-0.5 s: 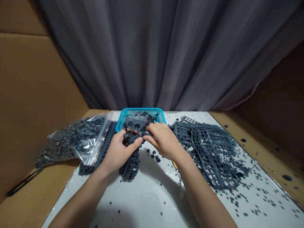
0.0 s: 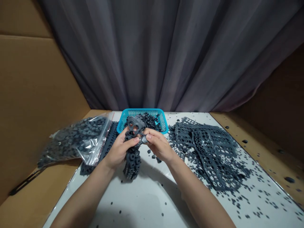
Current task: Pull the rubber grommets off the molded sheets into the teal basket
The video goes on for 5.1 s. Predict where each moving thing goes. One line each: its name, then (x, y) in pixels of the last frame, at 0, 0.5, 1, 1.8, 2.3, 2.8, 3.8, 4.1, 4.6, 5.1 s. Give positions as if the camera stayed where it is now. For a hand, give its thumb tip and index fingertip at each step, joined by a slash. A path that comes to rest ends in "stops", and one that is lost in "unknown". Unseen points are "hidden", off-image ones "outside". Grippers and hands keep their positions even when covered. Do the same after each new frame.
dark gray molded grommet sheet: (133, 148) (125, 143) (127, 161) (128, 191) (129, 202) (131, 209) (133, 206) (133, 209) (134, 211) (133, 214)
left hand: (140, 137)/(138, 131) (127, 124)/(125, 122) (125, 133)/(130, 136) (136, 172)/(138, 165) (142, 186)/(139, 179) (142, 185)/(139, 184) (143, 183)/(140, 180) (142, 182)/(140, 186) (139, 177)/(138, 178) (140, 176)/(140, 180)
right hand: (145, 135)/(147, 142) (163, 122)/(159, 131) (158, 121)/(158, 127) (139, 177)/(140, 171) (143, 183)/(146, 188) (142, 182)/(146, 193) (143, 188)/(147, 187) (141, 191)/(144, 198) (141, 180)/(145, 187) (142, 180)/(147, 186)

